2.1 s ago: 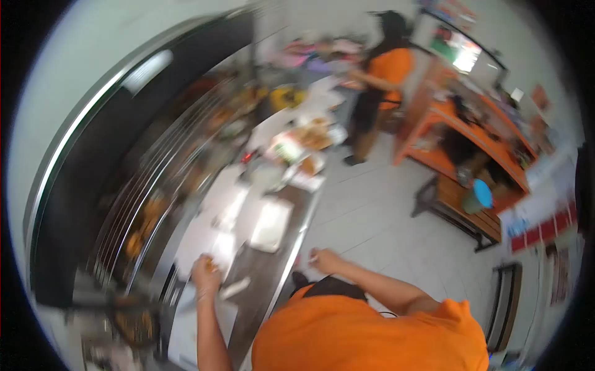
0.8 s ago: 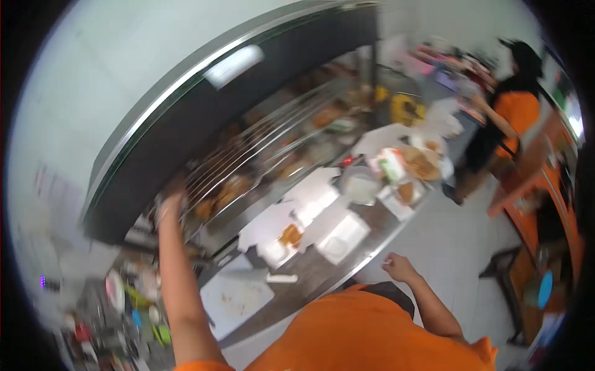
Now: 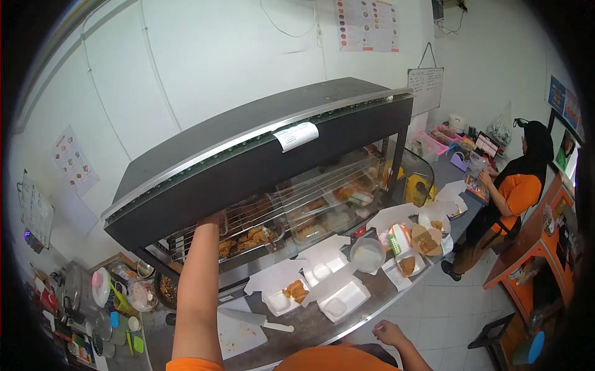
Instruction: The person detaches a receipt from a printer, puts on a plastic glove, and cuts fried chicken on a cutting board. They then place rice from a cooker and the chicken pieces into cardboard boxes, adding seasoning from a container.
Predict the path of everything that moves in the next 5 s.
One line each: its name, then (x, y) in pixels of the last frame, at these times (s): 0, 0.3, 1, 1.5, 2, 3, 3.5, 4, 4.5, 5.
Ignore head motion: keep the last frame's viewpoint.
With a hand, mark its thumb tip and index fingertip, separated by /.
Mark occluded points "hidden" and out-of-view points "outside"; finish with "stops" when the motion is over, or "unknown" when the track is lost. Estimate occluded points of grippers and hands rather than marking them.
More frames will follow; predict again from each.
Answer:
white-handled kitchen knife: (261, 323) (261, 323) (256, 326) (229, 337) (228, 335) (229, 338) (247, 321) stops
fried chicken piece: hidden hidden (230, 341) (231, 342) (231, 341) (236, 335) (233, 339) (290, 320) (350, 293) (350, 293)
left hand: (213, 174)/(208, 171) (197, 202)/(195, 199) (220, 345)/(214, 346) (215, 350)/(214, 345) (214, 350)/(214, 343) (220, 347)/(220, 345) (225, 342)/(231, 335) (289, 326)/(290, 319) (320, 279)/(313, 272) (189, 195)/(183, 186)
right hand: (373, 332)/(377, 330) (319, 341)/(322, 334) (266, 340)/(262, 329) (231, 347)/(234, 342) (228, 343)/(234, 341) (231, 349)/(236, 347) (249, 335)/(249, 325) (345, 354)/(349, 345) (393, 330)/(394, 325) (385, 324)/(385, 320)

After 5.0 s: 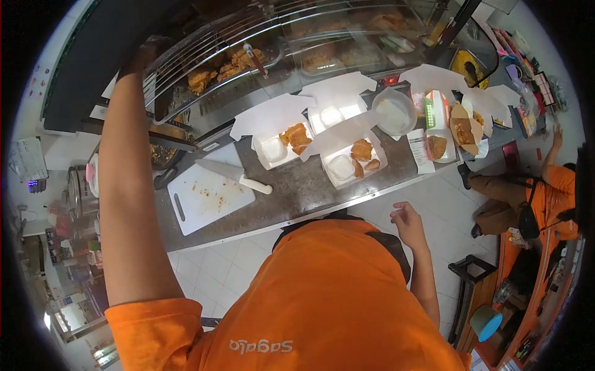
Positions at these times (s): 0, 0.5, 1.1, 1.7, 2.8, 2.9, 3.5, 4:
white-handled kitchen knife: (239, 177) (239, 177) (239, 177) (236, 173) (185, 172) (181, 155) (199, 197) (214, 190)
fried chicken piece: hidden hidden hidden (161, 178) (190, 209) (189, 209) (199, 207) (203, 202)
left hand: (150, 30)/(144, 23) (146, 37)/(140, 30) (133, 50)/(124, 41) (159, 180)/(158, 173) (190, 213)/(187, 211) (188, 214)/(185, 211) (197, 217)/(195, 209) (200, 210)/(200, 205)
right hand: (395, 214)/(396, 207) (403, 233)/(404, 228) (385, 212)/(386, 205) (245, 187)/(241, 175) (182, 183)/(187, 177) (174, 161)/(183, 161) (202, 211)/(205, 203) (218, 203)/(223, 200)

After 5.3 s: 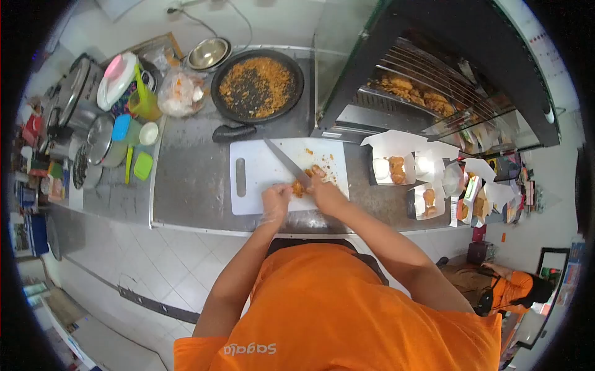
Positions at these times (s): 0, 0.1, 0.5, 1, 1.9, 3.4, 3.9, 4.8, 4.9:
white-handled kitchen knife: (304, 177) (319, 170) (339, 163) stops
fried chicken piece: (303, 185) (305, 182) (311, 184) (356, 170) (432, 165) stops
left hand: (288, 189)/(288, 188) (285, 188)/(287, 178) (303, 190)/(329, 178) (363, 184)/(370, 168) (461, 201)/(457, 193) (329, 160)/(329, 158) (335, 169)/(336, 165) (332, 200)/(326, 184) (305, 183)/(303, 173)
right hand: (311, 188)/(316, 184) (334, 184)/(339, 180) (363, 186)/(374, 171) (403, 257)/(412, 250) (468, 223)/(469, 216) (320, 206)/(326, 178) (313, 204)/(324, 181) (347, 178)/(354, 169) (338, 192)/(341, 176)

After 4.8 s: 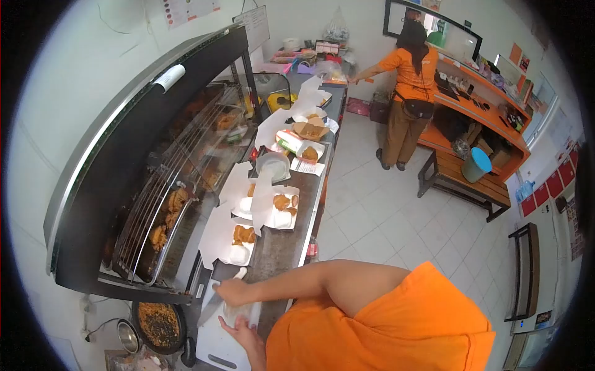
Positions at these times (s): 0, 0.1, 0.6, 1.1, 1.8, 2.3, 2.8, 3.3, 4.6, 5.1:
white-handled kitchen knife: (217, 300) (217, 300) (217, 300) (234, 306) hidden hidden hidden hidden (239, 301) (239, 301)
white paper receipt: (169, 78) (169, 78) (169, 78) (169, 78) (169, 78) (169, 78) (169, 78) (169, 78) (189, 88) (268, 137)
left hand: (238, 320)/(228, 317) (231, 325)/(224, 322) (230, 334)/(230, 331) (226, 318)/(233, 311) (328, 246)/(324, 244) (355, 215)/(352, 215) (353, 214)/(350, 215) (222, 127)/(192, 128) (202, 96)/(174, 84) (280, 149)/(256, 140)
right hand: (227, 299)/(222, 291) (233, 313)/(222, 307) (241, 284)/(235, 279) (265, 313)/(255, 307) (402, 260)/(400, 259) (385, 238)/(379, 244) (399, 253)/(397, 258) (397, 245)/(393, 245) (301, 149)/(292, 149) (287, 135)/(280, 134)

